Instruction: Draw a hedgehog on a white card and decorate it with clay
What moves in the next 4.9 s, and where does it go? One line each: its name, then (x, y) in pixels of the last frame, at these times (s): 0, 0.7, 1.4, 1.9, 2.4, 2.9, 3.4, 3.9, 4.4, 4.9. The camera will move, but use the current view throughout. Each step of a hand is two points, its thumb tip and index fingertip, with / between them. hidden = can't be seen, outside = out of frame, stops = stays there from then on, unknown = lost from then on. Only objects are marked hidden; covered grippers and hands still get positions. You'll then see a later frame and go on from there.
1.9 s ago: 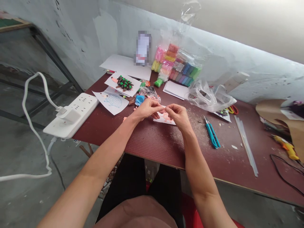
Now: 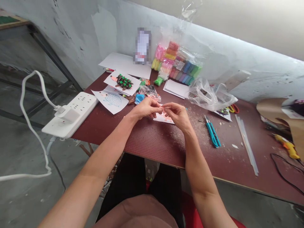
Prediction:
left hand: (164, 110)/(163, 113) (164, 106)/(162, 110) (165, 106)/(162, 113) (164, 109)/(163, 110) (162, 112)/(161, 114) (163, 112)/(162, 114) (163, 110)/(162, 112) (163, 109)/(164, 108) (164, 109)/(164, 109) (163, 103)/(161, 105)
right hand: (163, 108)/(162, 108) (164, 105)/(164, 109) (160, 109)/(165, 115) (162, 109)/(163, 108) (163, 110)/(161, 110) (163, 110)/(162, 109) (164, 107)/(163, 109) (161, 108)/(165, 114) (159, 111)/(161, 115) (163, 106)/(160, 104)

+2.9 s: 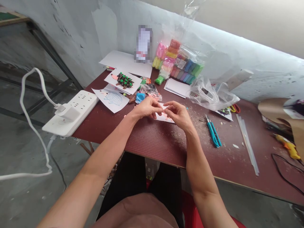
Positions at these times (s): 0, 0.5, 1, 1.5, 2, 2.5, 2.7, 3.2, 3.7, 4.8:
left hand: (164, 111)/(163, 113) (164, 109)/(163, 111) (164, 108)/(165, 107) (165, 108)/(164, 108) (164, 102)/(162, 104) (164, 104)/(162, 104) (164, 104)/(163, 103) (165, 105)/(164, 104) (165, 104)/(163, 105) (164, 104)/(163, 106)
right hand: (164, 109)/(163, 108) (165, 106)/(164, 108) (162, 107)/(165, 113) (160, 110)/(162, 115) (164, 105)/(161, 104) (162, 106)/(161, 106) (163, 105)/(161, 106) (163, 105)/(163, 107) (161, 105)/(163, 109) (159, 106)/(160, 111)

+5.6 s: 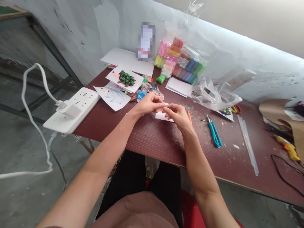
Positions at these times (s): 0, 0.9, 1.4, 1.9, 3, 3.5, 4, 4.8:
small piece of peach-pink clay: (164, 106) (165, 107) (165, 106) (165, 109) (162, 111) stops
left hand: (166, 105)/(163, 109) (165, 108)/(164, 110) (164, 107)/(164, 109) (162, 108)/(163, 107) (157, 109)/(162, 108) (161, 111)/(162, 113) stops
right hand: (161, 108)/(162, 111) (166, 105)/(165, 107) (165, 106)/(163, 106) (168, 107)/(168, 111) (167, 110)/(166, 113) (166, 110)/(164, 112) (171, 114)/(166, 111) (168, 117)/(162, 114)

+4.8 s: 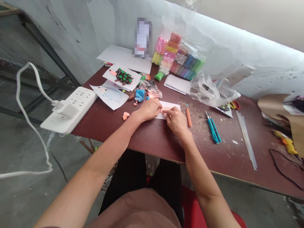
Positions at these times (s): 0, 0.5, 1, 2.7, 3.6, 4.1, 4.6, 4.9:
left hand: (159, 109)/(161, 111) (157, 108)/(159, 111) (157, 109)/(159, 111) (157, 109)/(161, 110) (156, 109)/(159, 108) (157, 109)/(159, 106) stops
right hand: (167, 114)/(161, 112) (166, 115)/(160, 114) (165, 115)/(158, 113) (166, 116)/(159, 113) (169, 110)/(161, 108) (166, 108)/(158, 108) (162, 110)/(156, 110) (159, 109)/(156, 110)

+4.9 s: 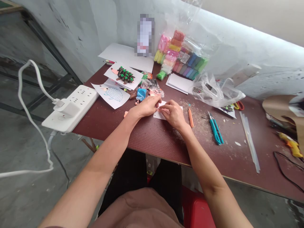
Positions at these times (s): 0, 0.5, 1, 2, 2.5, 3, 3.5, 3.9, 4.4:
right hand: (160, 109)/(157, 109) (159, 109)/(156, 109) (159, 107)/(155, 110) (166, 109)/(157, 109) (165, 109)/(157, 110) (165, 109)/(156, 110) (166, 113)/(156, 111) stops

